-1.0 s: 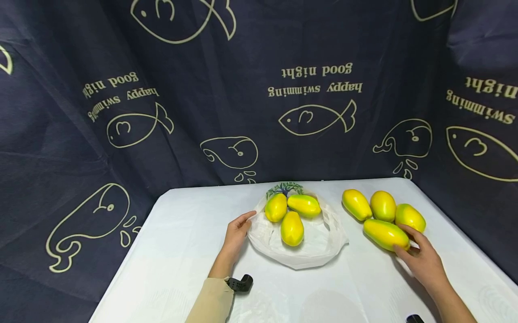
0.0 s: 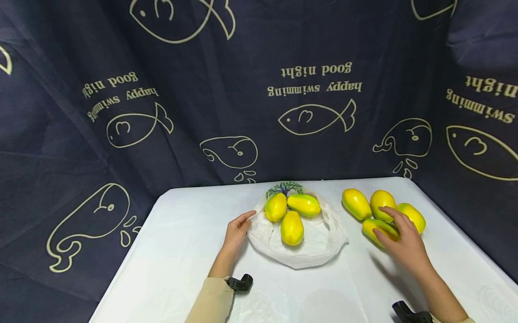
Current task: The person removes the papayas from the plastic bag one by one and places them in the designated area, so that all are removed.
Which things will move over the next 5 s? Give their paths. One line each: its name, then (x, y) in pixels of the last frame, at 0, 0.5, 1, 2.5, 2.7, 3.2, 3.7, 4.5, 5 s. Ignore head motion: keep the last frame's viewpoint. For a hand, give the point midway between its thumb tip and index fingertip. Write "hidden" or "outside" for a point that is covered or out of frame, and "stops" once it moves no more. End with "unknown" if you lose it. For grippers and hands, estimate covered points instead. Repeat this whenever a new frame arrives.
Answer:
small yellow papaya: (292, 229) (292, 229) (292, 229) (292, 229) (292, 229) (294, 229) (292, 228) (294, 227) (281, 212)
left hand: (253, 217) (253, 218) (253, 218) (268, 207) (284, 209) (301, 225) (300, 232) (300, 231) (286, 215)
right hand: (380, 220) (345, 207) (336, 208) (337, 216) stops

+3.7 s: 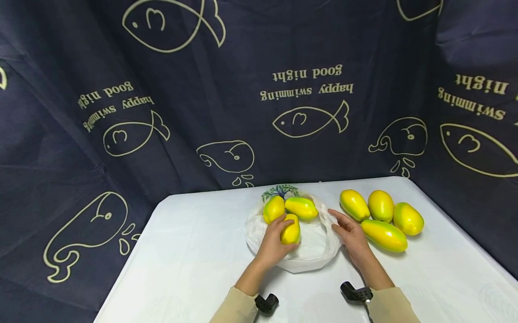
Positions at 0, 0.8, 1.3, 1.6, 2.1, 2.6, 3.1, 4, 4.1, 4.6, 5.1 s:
small yellow papaya: (290, 231) (291, 230) (277, 215) (271, 210) (255, 204) (237, 204) (220, 209) (211, 217) (212, 217) (213, 218) (220, 217)
left hand: (297, 234) (297, 234) (282, 218) (275, 211) (256, 204) (237, 204) (218, 209) (209, 217) stops

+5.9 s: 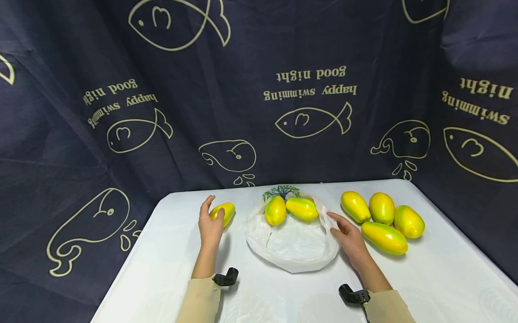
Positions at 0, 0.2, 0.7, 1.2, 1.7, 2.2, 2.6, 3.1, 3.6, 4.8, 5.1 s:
small yellow papaya: (275, 211) (275, 211) (275, 211) (276, 211) (275, 209) (276, 209) (275, 209) (274, 204) (266, 198) (217, 192) (205, 197)
left hand: (218, 204) (231, 200) (262, 198) (275, 203) (276, 207) (275, 209) (275, 209) (273, 204) (263, 199) (213, 195) (201, 199)

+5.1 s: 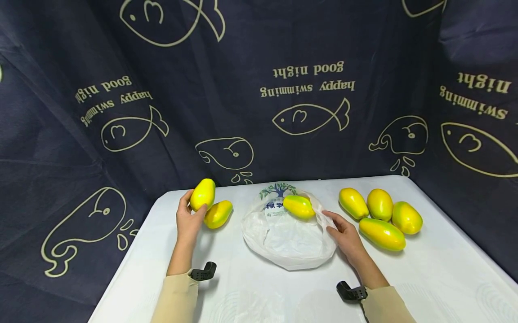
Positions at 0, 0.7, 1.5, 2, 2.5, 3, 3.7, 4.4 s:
small yellow papaya: (202, 196) (190, 208) (195, 216) (196, 217) (195, 216) stops
left hand: (198, 198) (185, 210) (190, 217) (192, 218) (191, 218) (188, 215) (211, 192) (255, 189)

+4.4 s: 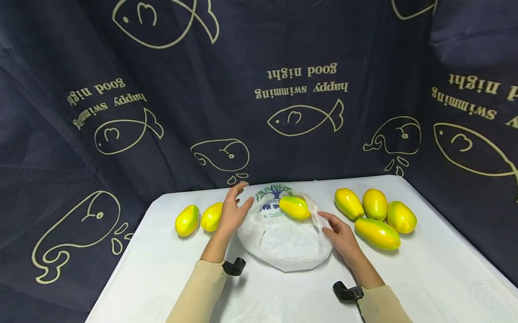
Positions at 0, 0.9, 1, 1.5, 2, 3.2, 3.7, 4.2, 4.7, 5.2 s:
small yellow papaya with green streak: (295, 208) (295, 208) (295, 208) (295, 209) (295, 209) (294, 213) (293, 214) (288, 212) (267, 208) (247, 215)
left hand: (250, 191) (284, 201) (287, 203) (290, 202) (288, 202) (285, 211) (285, 213) (278, 211) (256, 209) (235, 217)

